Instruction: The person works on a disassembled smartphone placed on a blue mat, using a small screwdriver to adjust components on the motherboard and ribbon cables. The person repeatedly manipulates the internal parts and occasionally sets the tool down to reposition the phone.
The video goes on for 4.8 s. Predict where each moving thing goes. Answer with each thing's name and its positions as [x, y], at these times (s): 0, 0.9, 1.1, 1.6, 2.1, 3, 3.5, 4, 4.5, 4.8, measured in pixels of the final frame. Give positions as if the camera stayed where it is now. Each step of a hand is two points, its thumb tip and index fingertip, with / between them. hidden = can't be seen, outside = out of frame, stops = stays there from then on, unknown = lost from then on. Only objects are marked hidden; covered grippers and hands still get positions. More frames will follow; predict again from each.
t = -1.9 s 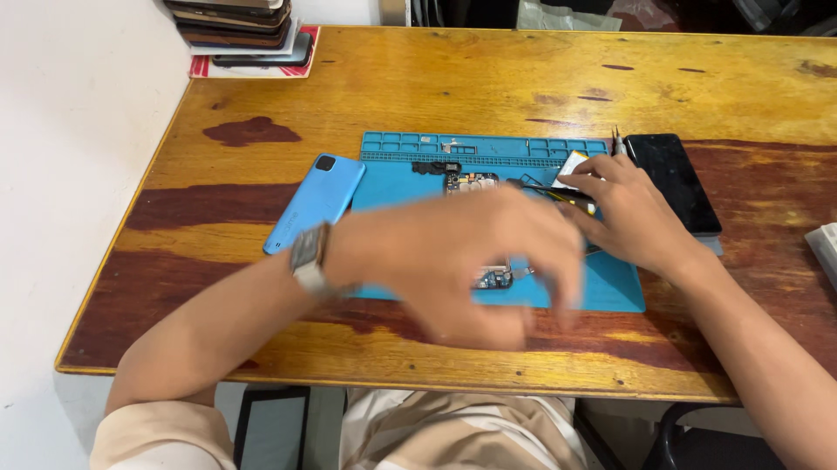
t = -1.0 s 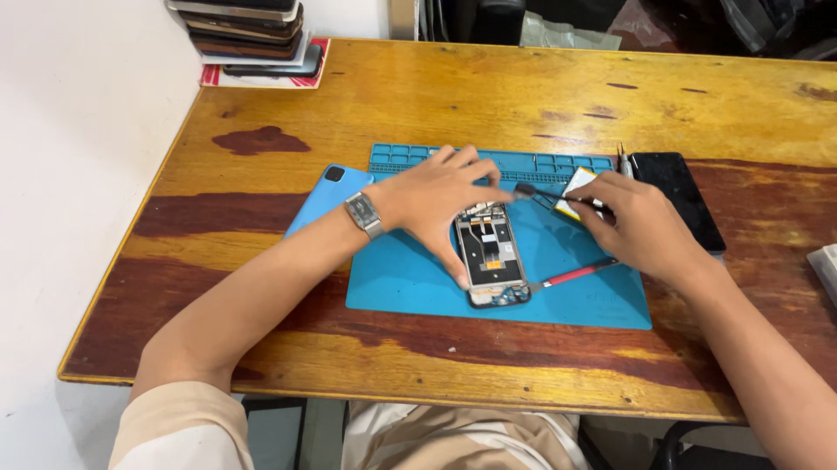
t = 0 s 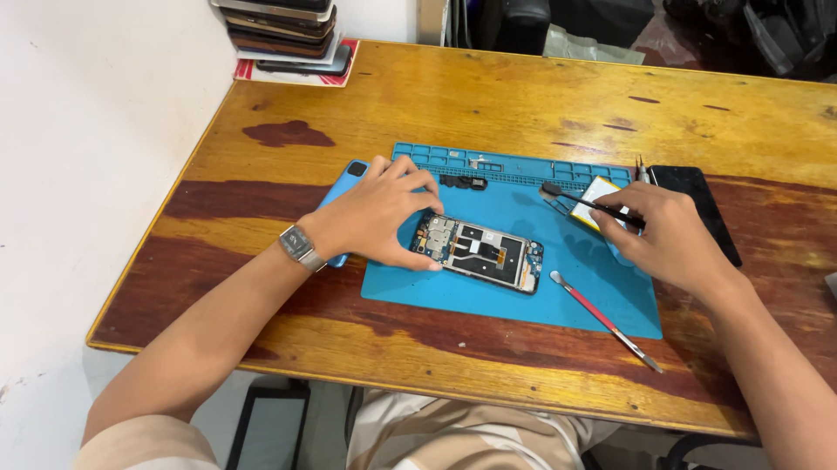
disassembled smartphone: [477, 253] [494, 250] [494, 250] [494, 250] [494, 250] [494, 250] [489, 248] [486, 246] stops
black cleaning brush: [602, 209] [597, 220] [606, 223] [628, 224] stops
black plastic speaker cover: [463, 181] [466, 179] [468, 181] [524, 231] [537, 240] [578, 223] [576, 221] [569, 224] [548, 240] [541, 248]
left hand: [432, 275]/[432, 214] [471, 189]/[463, 171] [470, 189]/[467, 173] [526, 243]/[535, 221] [527, 265]/[532, 220] [530, 269]/[538, 225] [527, 309]/[535, 251] [526, 309]/[542, 253] [525, 299]/[527, 237] [525, 298]/[528, 232]
right hand: [598, 218]/[601, 206] [591, 235]/[585, 210] [601, 226]/[592, 207] [559, 251]/[554, 208] [561, 243]/[556, 223] [571, 249]/[562, 192] [574, 229]/[567, 188] [570, 230]/[565, 196] [553, 244]/[543, 208] [548, 251]/[535, 218]

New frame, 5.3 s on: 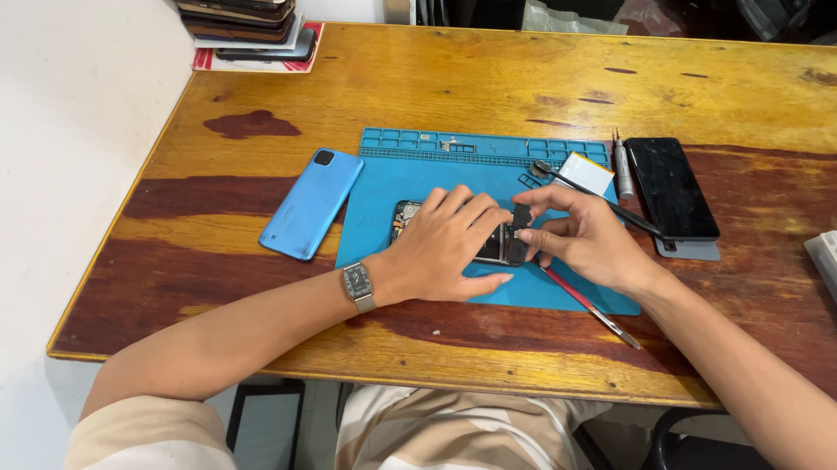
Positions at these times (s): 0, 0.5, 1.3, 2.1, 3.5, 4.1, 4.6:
right hand: [523, 237]/[513, 206] [523, 237]/[514, 208] [515, 244]/[508, 216] [517, 246]/[518, 215] [522, 237]/[520, 230] stops

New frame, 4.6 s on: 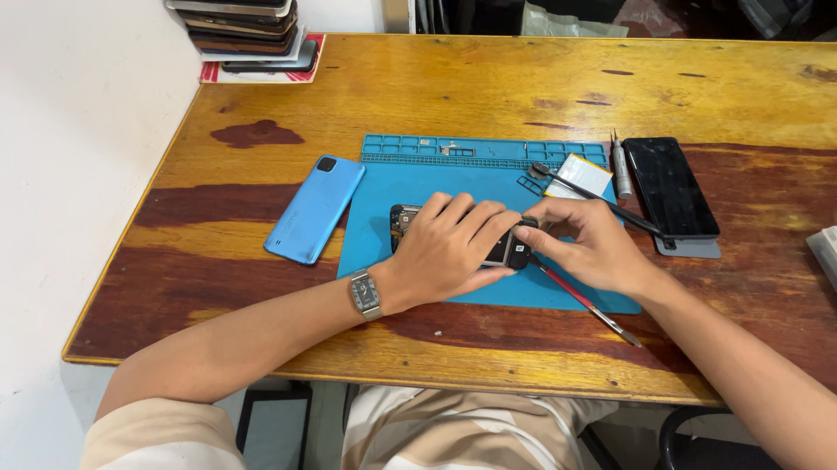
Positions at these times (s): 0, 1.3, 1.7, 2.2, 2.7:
disassembled smartphone: [462, 238] [447, 227] [444, 223] [452, 243] [453, 238]
black cleaning brush: [602, 202] [594, 196] [582, 198] stops
red-handled metal pry tool: [585, 300] [585, 300] [579, 301] [584, 283] [583, 264]
black plastic speaker cover: [522, 244] [497, 237] stops
left hand: [507, 275]/[513, 214] [491, 263]/[491, 191] [489, 258]/[481, 175] [486, 283]/[494, 184] [422, 277]/[431, 217]
right hand: [520, 237]/[516, 232] [570, 185]/[574, 189] [544, 271]/[556, 260] [557, 269]/[562, 254] [550, 228]/[564, 218]

